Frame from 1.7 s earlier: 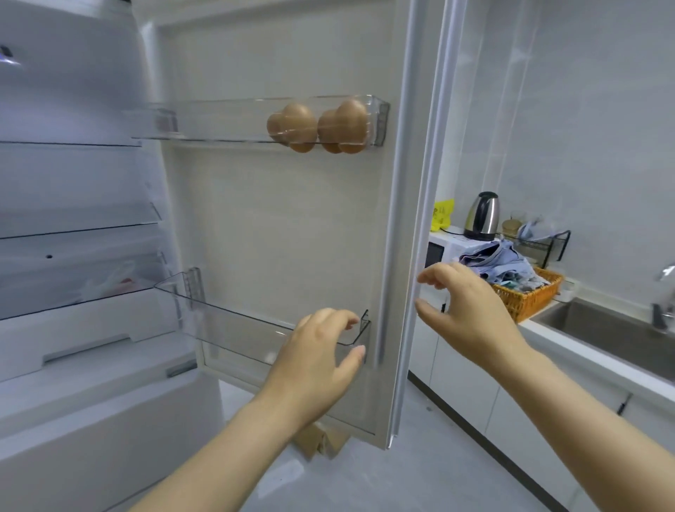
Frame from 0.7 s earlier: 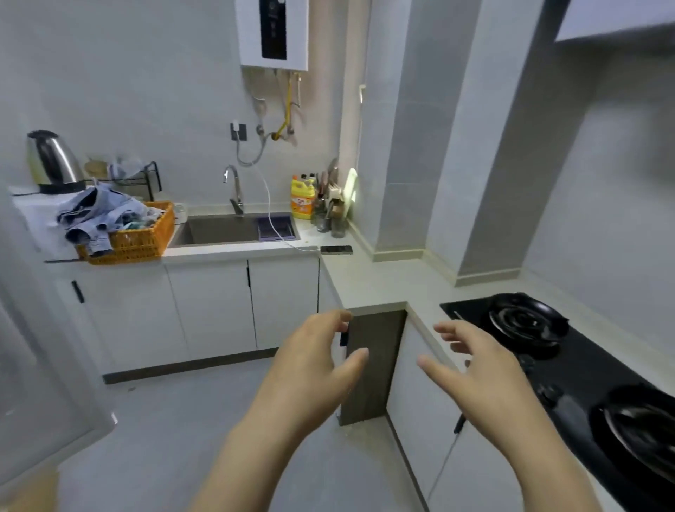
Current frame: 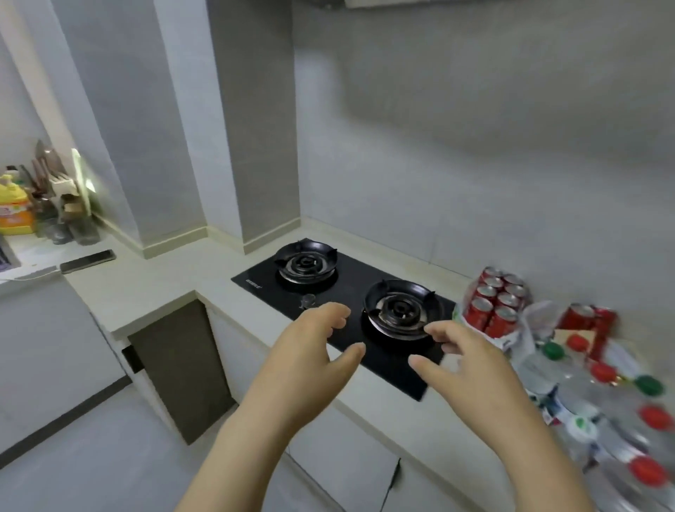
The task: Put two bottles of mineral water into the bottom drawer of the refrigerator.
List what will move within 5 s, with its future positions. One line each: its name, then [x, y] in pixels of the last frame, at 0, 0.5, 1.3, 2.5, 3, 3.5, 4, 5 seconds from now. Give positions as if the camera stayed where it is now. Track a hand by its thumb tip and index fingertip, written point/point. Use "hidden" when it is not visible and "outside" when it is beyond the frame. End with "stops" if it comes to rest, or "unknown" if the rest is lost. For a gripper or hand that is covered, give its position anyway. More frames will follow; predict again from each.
white-capped water bottle with dark green label: [570, 445] [570, 445] [570, 445] [597, 435] [600, 418] [658, 330] outside [584, 85]
red-capped water bottle with red label: [622, 491] [622, 491] [622, 491] [618, 495] [628, 488] outside outside outside
left hand: [364, 337]/[356, 299] [452, 336]/[458, 307] [585, 420]/[584, 392] [588, 481]/[582, 442] [582, 466]/[583, 438] [622, 389]/[617, 351] [660, 195]/[638, 177] [606, 3]/[576, 21]
right hand: [411, 357]/[419, 323] [484, 374]/[504, 353] [661, 477]/outside [590, 486]/[610, 480] [607, 490]/[625, 475] [659, 406]/outside outside outside/[668, 23]

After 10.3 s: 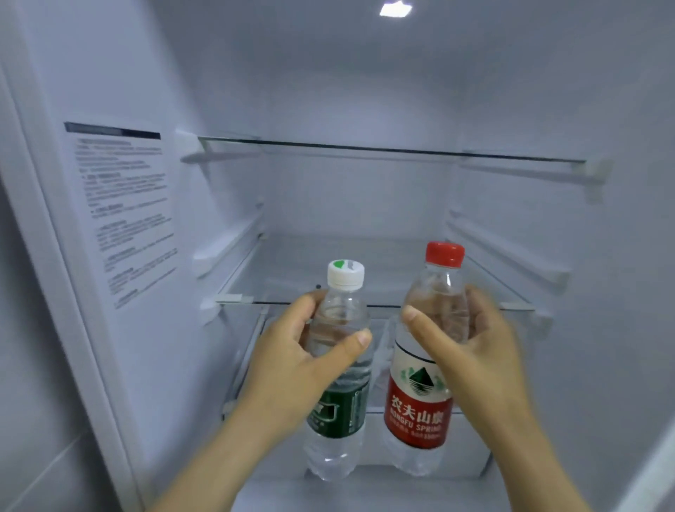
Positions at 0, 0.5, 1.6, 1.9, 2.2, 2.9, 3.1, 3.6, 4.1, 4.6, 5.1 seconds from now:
white-capped water bottle with dark green label: [339, 375] [325, 361] [301, 356] [301, 365] [300, 361] [295, 360] [287, 351] [276, 327] [268, 320] [268, 321] [259, 328]
red-capped water bottle with red label: [427, 361] [409, 353] [364, 354] [361, 359] [353, 360] [335, 349] [323, 340] [309, 324] [298, 318] [300, 319] [293, 325]
left hand: [370, 339]/[352, 300] [353, 347]/[324, 308] [308, 383]/[294, 339] [300, 400]/[291, 352] [301, 394]/[293, 347] [300, 416]/[294, 357] [293, 397]/[285, 347] [279, 370]/[267, 329] [265, 359]/[256, 326] [267, 358]/[255, 326] [280, 389]/[276, 348]
right hand: [404, 313]/[420, 297] [391, 329]/[429, 307] [354, 382]/[376, 341] [357, 393]/[373, 346] [348, 405]/[359, 351] [323, 397]/[342, 339] [313, 388]/[330, 333] [299, 369]/[316, 320] [289, 359]/[306, 313] [291, 360]/[310, 313] [340, 396]/[338, 356]

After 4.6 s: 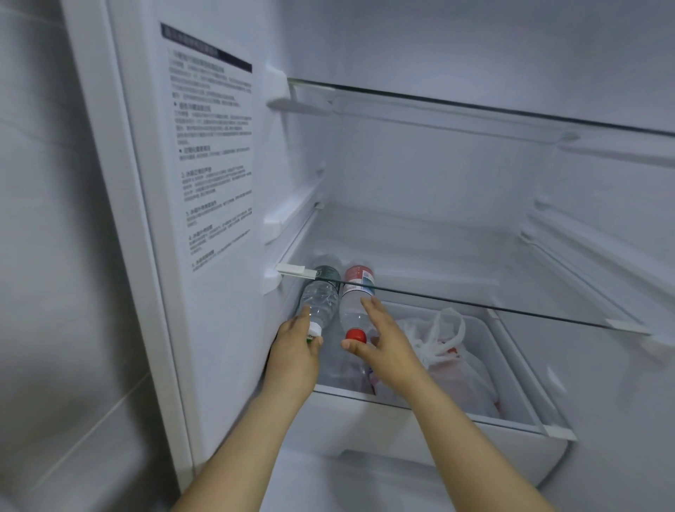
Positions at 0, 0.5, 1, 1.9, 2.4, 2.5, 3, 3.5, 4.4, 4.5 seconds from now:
left hand: [315, 335]/[306, 300] [334, 373]/[332, 329] [497, 453]/[520, 383] unknown
right hand: [341, 341]/[363, 294] [396, 391]/[396, 348] outside/[592, 426] unknown

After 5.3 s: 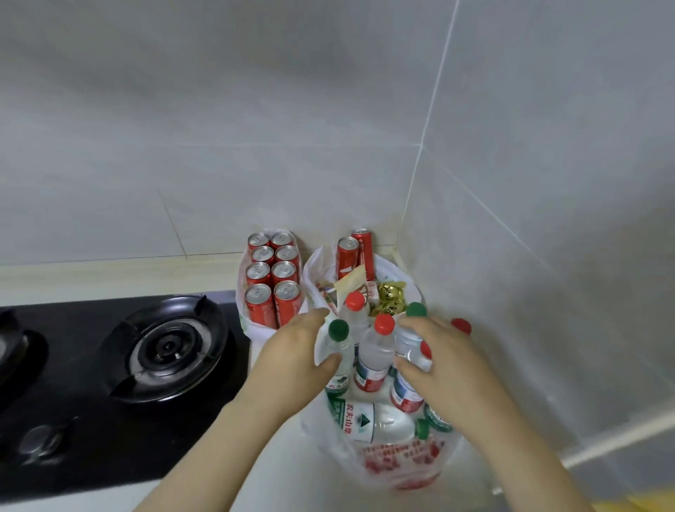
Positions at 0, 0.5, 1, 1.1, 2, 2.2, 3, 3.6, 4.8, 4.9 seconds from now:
green-capped water bottle: [337, 359] [341, 359] [342, 362] [342, 362] [343, 359] [344, 359] [345, 358] [341, 355] [309, 294] [295, 262]
green-capped water bottle: [374, 422] [374, 422] [374, 422] [374, 422] [376, 423] [376, 422] [366, 400] [391, 407] [377, 334] [377, 303]
left hand: [343, 348]/[332, 298] [354, 346]/[351, 317] [347, 353]/[345, 331] [347, 353]/[344, 332] [350, 352]/[347, 328] [350, 351]/[348, 328] [349, 352]/[346, 330] [352, 354]/[340, 316] [330, 296]/[312, 261] [321, 269]/[297, 227]
right hand: [392, 354]/[391, 307] [392, 390]/[391, 363] [394, 432]/[402, 422] [400, 434]/[407, 436] [394, 420]/[402, 424] [394, 415]/[404, 425] [391, 388]/[400, 394] [382, 393]/[400, 377] [365, 313]/[376, 299] [365, 275]/[377, 262]

